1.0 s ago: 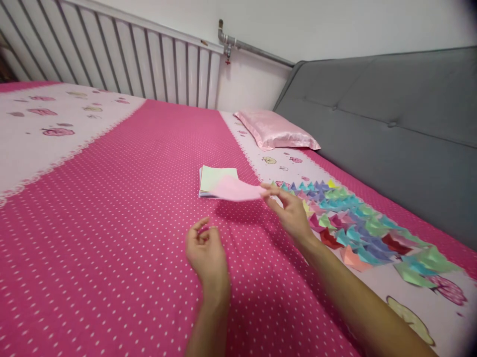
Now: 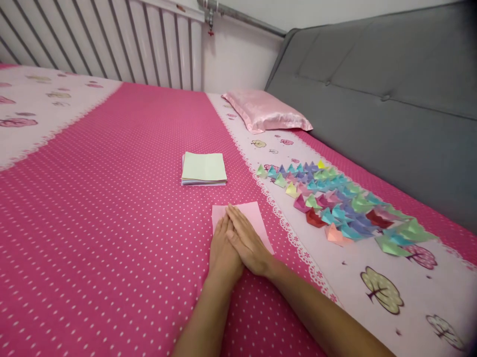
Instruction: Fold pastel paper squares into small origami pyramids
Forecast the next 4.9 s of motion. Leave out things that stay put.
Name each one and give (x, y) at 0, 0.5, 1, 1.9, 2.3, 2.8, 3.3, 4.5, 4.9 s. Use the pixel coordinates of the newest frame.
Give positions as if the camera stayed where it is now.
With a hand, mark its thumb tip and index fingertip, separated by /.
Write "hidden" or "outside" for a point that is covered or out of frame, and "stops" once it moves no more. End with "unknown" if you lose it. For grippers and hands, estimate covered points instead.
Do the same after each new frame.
pink paper square: (240, 228) (240, 228) (240, 228) (260, 262) (245, 230) (247, 234) stops
left hand: (241, 236)/(240, 216) (230, 226)/(223, 209) (220, 222)/(210, 233) unknown
right hand: (224, 233)/(223, 208) (236, 229)/(239, 207) (267, 204)/(266, 194) (269, 229)/(256, 213) (250, 223)/(253, 213) (255, 224)/(257, 207) (228, 250)/(224, 219) (237, 232)/(234, 213) (241, 228)/(242, 208)

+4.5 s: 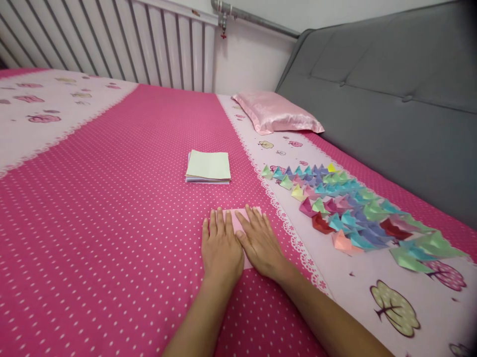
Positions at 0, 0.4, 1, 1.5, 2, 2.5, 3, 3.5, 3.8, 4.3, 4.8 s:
pink paper square: (238, 233) (238, 233) (238, 233) (247, 229) (239, 234) (245, 224) (240, 226) (236, 224) (236, 224) (236, 224) (238, 228)
left hand: (235, 233)/(228, 213) (232, 227)/(220, 210) (217, 214)/(207, 227) (227, 223)/(224, 227) (214, 206)/(211, 199) (226, 213)/(225, 203) (237, 226)/(230, 209) (236, 234)/(233, 211) (238, 232)/(229, 212) (196, 222)/(204, 207) (214, 233)/(221, 222)
right hand: (238, 232)/(237, 212) (243, 228)/(245, 208) (272, 211)/(269, 199) (277, 203)/(274, 193) (264, 221)/(265, 220) (262, 224)/(269, 226) (263, 222)/(267, 218) (231, 247)/(226, 216) (234, 241)/(230, 214) (265, 214)/(258, 202) (266, 224)/(255, 217)

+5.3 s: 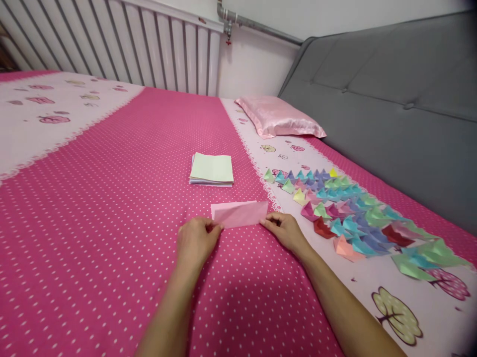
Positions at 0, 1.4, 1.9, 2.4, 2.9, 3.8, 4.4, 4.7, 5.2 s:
pink paper square: (240, 214) (234, 216) (236, 214) (229, 221) (238, 238) (250, 212) (249, 215) (250, 214) (256, 233)
left hand: (220, 225)/(218, 234) (221, 227)/(208, 209) (223, 213)/(222, 212) (226, 212)/(230, 205) (236, 221)/(242, 218) (248, 220)/(258, 218) (257, 225)/(263, 225) (249, 218)/(250, 223) (254, 227)/(249, 241)
right hand: (261, 220)/(264, 228) (247, 231)/(248, 208) (265, 216)/(256, 212) (253, 242)/(244, 242) (250, 236)/(242, 233) (255, 224)/(252, 219) (258, 221)/(268, 207) (255, 224)/(256, 210) (260, 218)/(260, 219)

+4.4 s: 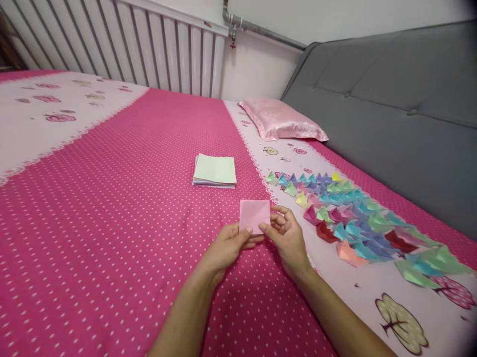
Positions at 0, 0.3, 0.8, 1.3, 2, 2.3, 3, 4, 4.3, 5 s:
pink paper square: (255, 216) (256, 216) (261, 235) (259, 237) (258, 237) (262, 234) (257, 217) (253, 218) (248, 222) (240, 215)
left hand: (262, 227)/(266, 227) (253, 219)/(254, 225) (258, 229)/(253, 243) (252, 222)/(253, 225) (255, 222)/(256, 225) (262, 228)/(256, 232) (259, 225)/(254, 230) (245, 215)/(255, 213) (240, 219)/(244, 215) (237, 212)/(244, 207)
right hand: (261, 223)/(271, 209) (259, 225)/(260, 212) (264, 219)/(263, 221) (264, 221)/(263, 221) (265, 219)/(259, 218) (268, 215)/(264, 215) (259, 223)/(259, 212) (262, 227)/(261, 203) (261, 230)/(256, 229) (259, 230)/(252, 228)

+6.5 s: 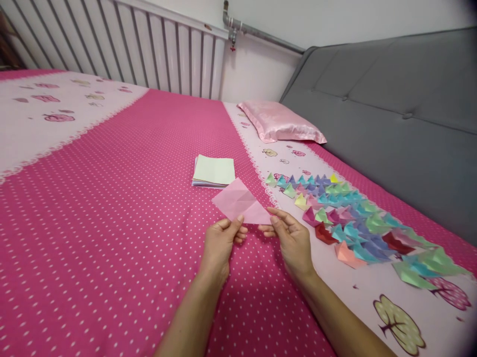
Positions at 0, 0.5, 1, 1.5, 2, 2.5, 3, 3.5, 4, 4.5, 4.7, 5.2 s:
pink paper square: (241, 204) (273, 229) (254, 215) (252, 211) (253, 207) (251, 205) (260, 216) (264, 231) (269, 238) (268, 238) (268, 237) (267, 231)
left hand: (245, 216)/(245, 224) (253, 227)/(259, 214) (242, 216)/(242, 203) (247, 217)/(247, 207) (254, 219)/(248, 208) (247, 215)/(240, 211) (251, 217)/(250, 225) (253, 218)/(250, 231) (258, 223)/(254, 237) (259, 222)/(254, 236) (258, 222)/(254, 236) (254, 220)/(252, 235)
right hand: (271, 215)/(267, 209) (273, 217)/(277, 200) (268, 224)/(262, 220) (265, 225)/(261, 222) (266, 220)/(272, 224) (268, 220)/(277, 212) (263, 224)/(262, 230) (282, 216)/(278, 221) (284, 213)/(281, 215) (283, 214)/(278, 214) (282, 214)/(278, 213) (263, 232)/(263, 214)

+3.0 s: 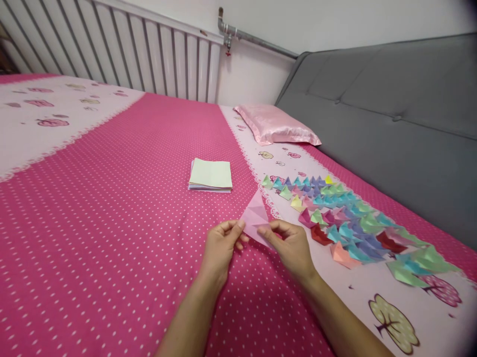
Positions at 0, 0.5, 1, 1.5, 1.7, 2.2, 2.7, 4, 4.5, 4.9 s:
pink paper square: (256, 219) (260, 235) (265, 242) (264, 242) (265, 241) (263, 234) (269, 237) (247, 240) (248, 238) (251, 237)
left hand: (248, 221)/(247, 229) (249, 222)/(247, 234) (255, 226)/(251, 240) (255, 225)/(251, 240) (254, 225)/(251, 239) (250, 223)/(249, 239) (264, 229)/(260, 220) (247, 247)/(243, 228) (246, 247)/(240, 224) (244, 246)/(236, 222)
right hand: (259, 228)/(259, 233) (278, 219)/(274, 224) (280, 216)/(277, 218) (279, 217)/(274, 217) (278, 217)/(274, 216) (259, 235)/(259, 218) (260, 236)/(254, 221) (250, 243)/(242, 223) (249, 251)/(251, 227) (257, 258)/(259, 232)

